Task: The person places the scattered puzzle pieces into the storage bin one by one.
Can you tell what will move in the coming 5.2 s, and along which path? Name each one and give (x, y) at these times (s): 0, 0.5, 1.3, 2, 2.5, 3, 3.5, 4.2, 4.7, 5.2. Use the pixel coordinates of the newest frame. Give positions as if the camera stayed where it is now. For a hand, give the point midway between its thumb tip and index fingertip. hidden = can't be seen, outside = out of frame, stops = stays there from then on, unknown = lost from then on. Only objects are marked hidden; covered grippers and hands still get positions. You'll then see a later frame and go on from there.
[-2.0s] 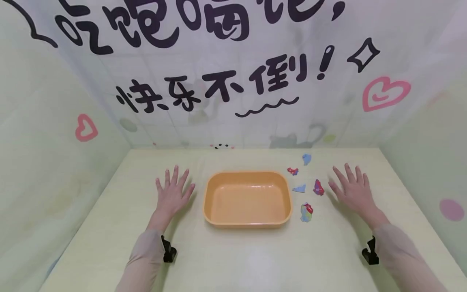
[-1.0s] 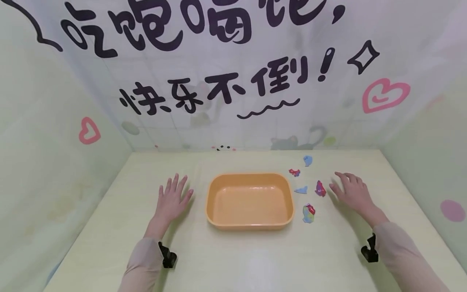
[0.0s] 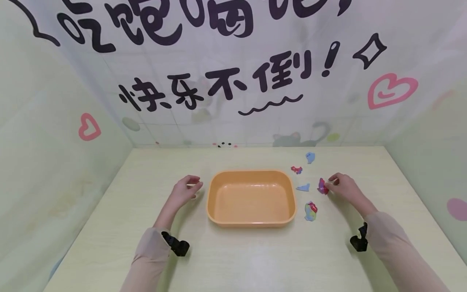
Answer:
purple and red puzzle piece: (323, 187) (322, 186) (321, 183) (318, 181) (318, 180) (313, 174) (301, 174) (270, 176) (254, 181) (242, 187)
left hand: (194, 180) (199, 178) (204, 182) stops
right hand: (319, 182) (316, 185) (311, 191) (312, 185) (313, 182) (307, 175) (295, 173) (265, 174) (249, 179) (238, 183)

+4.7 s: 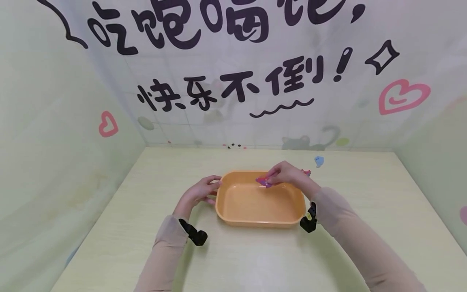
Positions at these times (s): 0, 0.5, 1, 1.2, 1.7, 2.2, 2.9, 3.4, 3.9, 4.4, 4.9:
purple and red puzzle piece: (263, 182) (252, 187) (241, 192) stops
right hand: (259, 180) (247, 183) (235, 189) (235, 190) (241, 185) (247, 186) (270, 177) (279, 172) (289, 169) (301, 169) (307, 166)

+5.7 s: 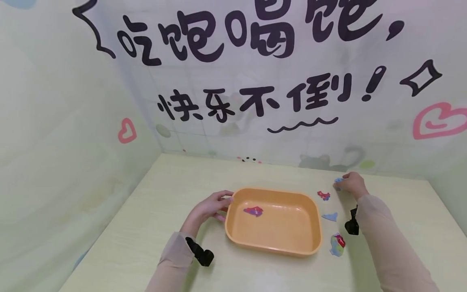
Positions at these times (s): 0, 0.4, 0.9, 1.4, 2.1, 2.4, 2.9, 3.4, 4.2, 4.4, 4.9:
rounded light blue puzzle piece: (339, 181) (338, 182) (339, 183) (335, 189) (336, 192) (334, 192) (327, 191) (310, 193) (285, 206) (282, 206) (277, 210)
right hand: (331, 181) (331, 183) (331, 184) (324, 186) (325, 190) (323, 190) (316, 189) (299, 191) (274, 203) (271, 203) (269, 205)

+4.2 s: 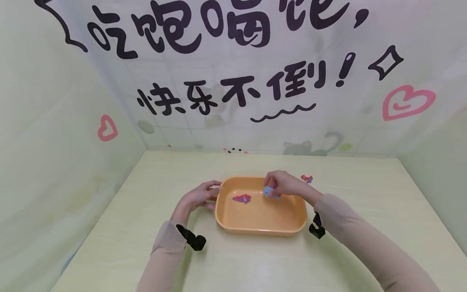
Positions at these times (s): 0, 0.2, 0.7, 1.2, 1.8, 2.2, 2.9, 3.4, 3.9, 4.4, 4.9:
right hand: (260, 190) (257, 191) (255, 193) (255, 193) (267, 182) (280, 172) (293, 174) (300, 177) stops

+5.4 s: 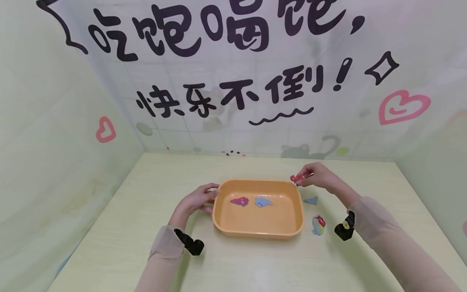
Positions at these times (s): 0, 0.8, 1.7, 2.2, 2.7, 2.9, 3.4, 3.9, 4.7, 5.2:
small red puzzle piece: (296, 178) (281, 197) (281, 204) stops
triangular light blue puzzle piece: (312, 200) (312, 200) (312, 200) (312, 200) (312, 200) (312, 200) (312, 200) (312, 200) (310, 193) (296, 188)
right hand: (289, 181) (272, 197) (273, 188) (288, 181) (301, 192) (303, 195) (303, 200) (304, 202) (299, 194) (285, 188)

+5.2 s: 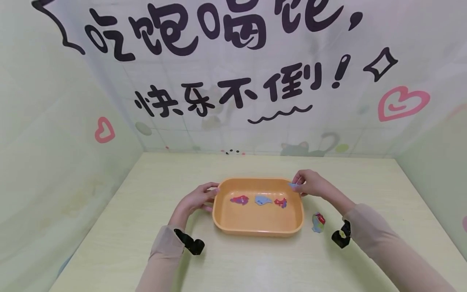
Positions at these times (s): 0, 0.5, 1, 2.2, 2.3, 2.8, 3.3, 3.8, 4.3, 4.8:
triangular light blue puzzle piece: (295, 187) (277, 188) (259, 196) (243, 215) stops
right hand: (284, 187) (267, 188) (252, 195) (237, 212) (235, 210) (247, 200) (267, 187) (294, 191) (305, 209) (306, 217)

